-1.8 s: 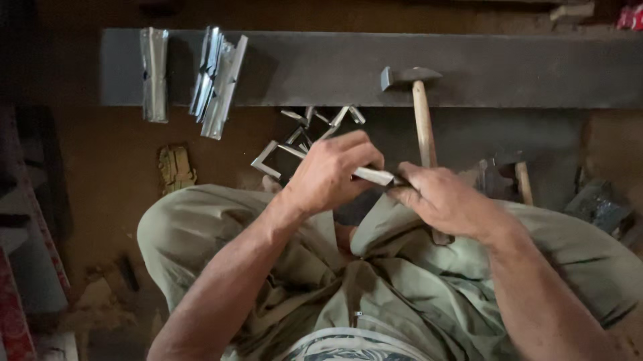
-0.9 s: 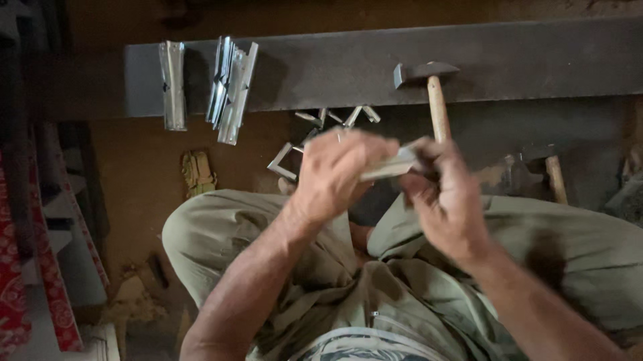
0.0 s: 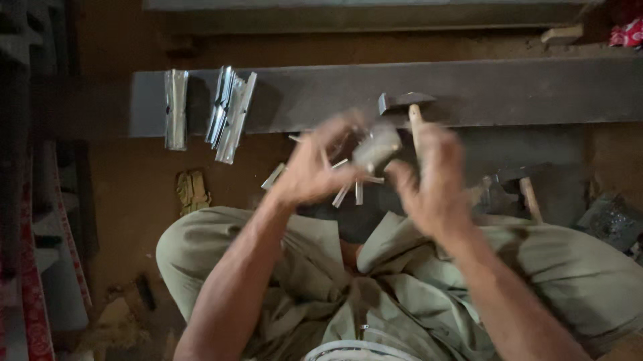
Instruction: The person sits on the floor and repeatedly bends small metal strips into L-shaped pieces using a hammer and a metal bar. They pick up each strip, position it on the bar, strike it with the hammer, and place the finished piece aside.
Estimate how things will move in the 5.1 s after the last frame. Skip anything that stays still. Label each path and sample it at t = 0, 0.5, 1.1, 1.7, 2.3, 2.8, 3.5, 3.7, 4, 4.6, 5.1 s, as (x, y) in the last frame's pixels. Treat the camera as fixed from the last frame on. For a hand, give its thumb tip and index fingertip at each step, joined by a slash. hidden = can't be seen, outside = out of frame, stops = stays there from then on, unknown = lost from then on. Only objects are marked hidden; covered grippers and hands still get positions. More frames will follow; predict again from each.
wooden-handled hammer: (418, 128) (381, 88) (355, 138) (405, 152) (415, 146) (415, 146) (415, 146) (415, 146) (420, 154) (388, 119) (361, 138)
notched metal strip: (377, 148) (318, 98) (312, 102) (354, 131) (371, 165) hidden hidden hidden hidden hidden hidden
notched metal strip: (176, 109) (176, 109) (176, 109) (176, 109) (176, 109) (176, 109) (157, 83) (126, 65) (317, 97) (329, 119) (329, 121)
left hand: (363, 175)/(362, 129) (320, 132)/(295, 74) (316, 135)/(287, 72) (331, 145)/(342, 123) (362, 166)/(354, 166) (149, 98)/(145, 98) (144, 105)/(140, 110) (123, 91)/(127, 99) (295, 127)/(282, 115) (301, 140)/(297, 125) (303, 138)/(303, 131)
right hand: (394, 169)/(418, 128) (388, 128)/(396, 95) (361, 168)/(358, 137) (396, 166)/(400, 147) (375, 178)/(371, 182) (390, 164)/(394, 150) (407, 157)/(409, 151) (410, 153)/(415, 148) (406, 186)/(419, 172) (397, 164)/(401, 129) (379, 171)/(374, 142)

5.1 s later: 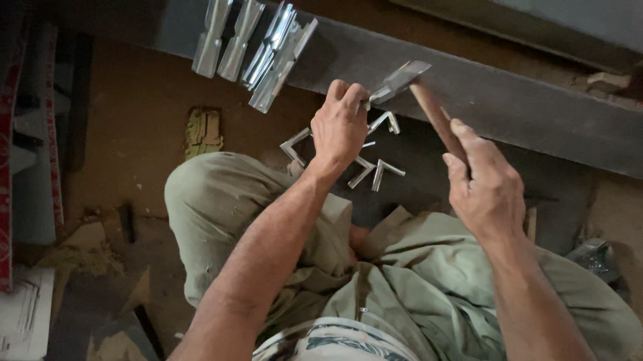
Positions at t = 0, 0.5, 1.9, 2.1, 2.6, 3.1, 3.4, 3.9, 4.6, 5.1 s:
wooden-handled hammer: (437, 118) (459, 109) (483, 143) (483, 143) (483, 143) (483, 143) (487, 145) (476, 82) (456, 98) (494, 148)
notched metal strip: (380, 95) (380, 99) (414, 182) (419, 184) (436, 163) (435, 190) (423, 126) (396, 81) (395, 85) (430, 161)
left hand: (364, 104)/(367, 96) (364, 113)/(361, 111) (416, 181)/(428, 167) (422, 182)/(436, 168) (421, 158)/(425, 137) (426, 190)/(446, 172) (426, 159)/(424, 99) (394, 113)/(381, 43) (390, 119)/(380, 47) (420, 156)/(423, 157)
right hand: (449, 157)/(457, 126) (470, 150)/(485, 120) (428, 198)/(433, 192) (429, 197)/(425, 200) (455, 178)/(469, 164) (460, 205)/(454, 187) (471, 152)/(494, 131) (477, 126)/(496, 96) (462, 143)/(476, 116) (446, 176)/(438, 169)

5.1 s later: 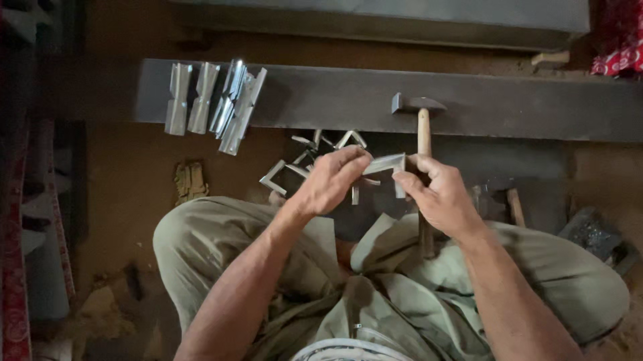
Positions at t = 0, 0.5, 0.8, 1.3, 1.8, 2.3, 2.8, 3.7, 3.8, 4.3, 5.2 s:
wooden-handled hammer: (424, 142) (424, 142) (424, 142) (424, 142) (432, 146) (387, 127) (380, 133) (373, 127) (370, 126) (417, 146) (421, 135)
notched metal strip: (392, 164) (365, 170) (329, 157) (275, 137) stops
notched metal strip: (178, 98) (178, 98) (178, 98) (166, 77) (335, 102) (349, 117) (348, 118) (338, 120) (339, 119) (374, 128) (375, 184)
left hand: (368, 162)/(377, 163) (360, 170)/(352, 168) (175, 76)/(173, 72) (148, 91)/(151, 90) (309, 112)/(303, 107) (333, 127)/(329, 125) (330, 128)/(330, 124) (332, 128)/(338, 141) (331, 129)/(339, 140) (353, 137)/(348, 141) (368, 174)/(379, 158)
right hand: (398, 175)/(393, 170) (369, 176)/(368, 182) (409, 152)/(412, 135) (425, 145)/(433, 133) (424, 165)/(436, 141) (416, 154)/(418, 123) (412, 162)/(412, 132) (395, 158)/(396, 129) (393, 158)/(395, 129) (426, 152)/(439, 124) (380, 194)/(380, 183)

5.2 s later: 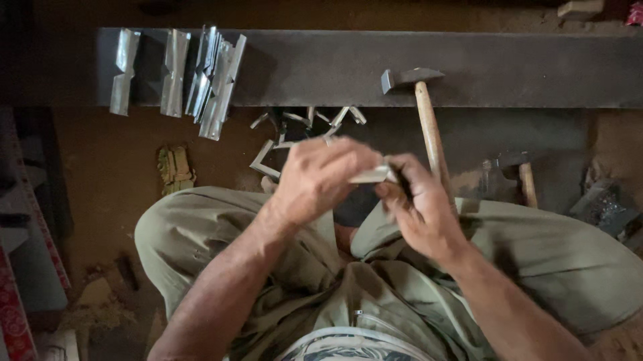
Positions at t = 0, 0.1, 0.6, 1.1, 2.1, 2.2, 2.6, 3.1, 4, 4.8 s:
wooden-handled hammer: (428, 125) (428, 125) (428, 125) (429, 128) (425, 80) (407, 84) (434, 124) (434, 124) (436, 128) (403, 114)
notched metal strip: (376, 174) (378, 155) (394, 175) (339, 74) (340, 76) (340, 77) (395, 141) (380, 158) hidden hidden
notched metal strip: (124, 71) (124, 71) (124, 71) (124, 71) (124, 71) (124, 71) (124, 71) (124, 71) (95, 33) (345, 98)
left hand: (368, 166)/(380, 148) (361, 167)/(366, 117) (366, 175)/(383, 156) (346, 109)/(315, 49) (347, 113)/(313, 43) (347, 113)/(310, 40) (365, 138)/(390, 128) (371, 162)/(366, 164) (81, 57)/(66, 49) (326, 109)/(320, 106)
right hand: (380, 185)/(381, 173) (388, 169)/(401, 151) (382, 194)/(400, 166) (423, 141)/(433, 128) (426, 130)/(442, 101) (415, 126)/(426, 94) (418, 155)/(416, 136) (385, 175)/(384, 172) (416, 156)/(441, 137) (420, 152)/(422, 118)

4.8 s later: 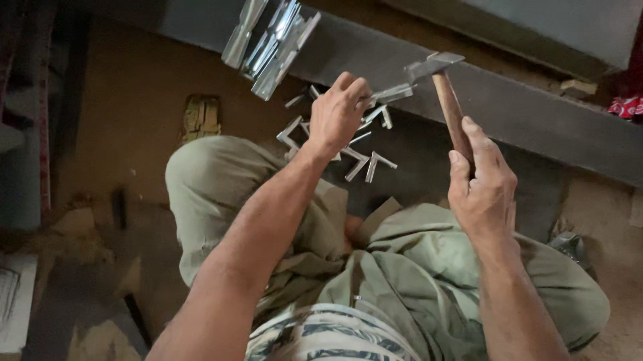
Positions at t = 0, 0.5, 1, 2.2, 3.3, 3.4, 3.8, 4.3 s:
wooden-handled hammer: (451, 112) (458, 113) (437, 110) (465, 131) (465, 131) (465, 131) (465, 131) (470, 80)
notched metal strip: (387, 95) (380, 98) (377, 90) (409, 179) (422, 171) (429, 168) (423, 113) (396, 71)
left hand: (367, 100)/(363, 96) (367, 105)/(359, 104) (365, 103)/(369, 115) (403, 171)/(406, 159) (412, 152)/(411, 156) (410, 153)/(420, 157) (410, 133)/(405, 92) (390, 104)/(379, 41)
right hand: (451, 151)/(463, 122) (461, 149)/(476, 120) (440, 149)/(453, 122) (414, 195)/(416, 183) (407, 181)/(436, 166) (422, 179)/(439, 159) (444, 143)/(470, 124) (460, 129)/(481, 101)

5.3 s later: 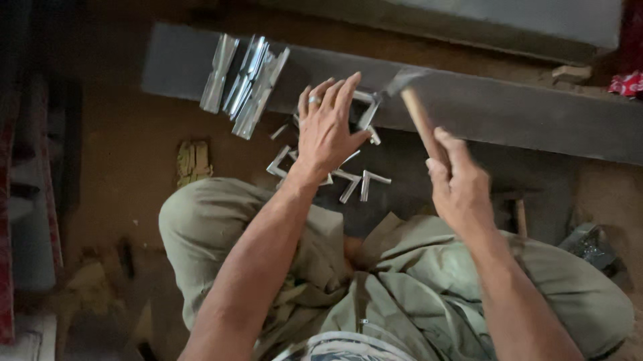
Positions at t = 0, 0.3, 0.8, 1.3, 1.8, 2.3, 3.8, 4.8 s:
wooden-handled hammer: (422, 122) (446, 149) (446, 149) (446, 149) (446, 149) (452, 125) (410, 125) (445, 142)
notched metal strip: (370, 103) (398, 140) (392, 170) (313, 163) (235, 155) stops
notched metal strip: (219, 73) (219, 73) (219, 73) (219, 73) (217, 25) (363, 111) (355, 114) (388, 193)
left hand: (368, 135)/(355, 72) (376, 140)/(391, 136) (395, 170)/(389, 172) (208, 66)/(200, 59) (205, 51)/(204, 48) (347, 121)/(338, 117) (345, 127)/(350, 139) (386, 190)/(389, 175)
right hand: (441, 157)/(454, 129) (443, 170)/(450, 151) (406, 184)/(406, 195) (410, 168)/(412, 152) (436, 162)/(454, 144) (457, 171)/(472, 140) (424, 163)/(431, 136) (395, 212)/(413, 215)

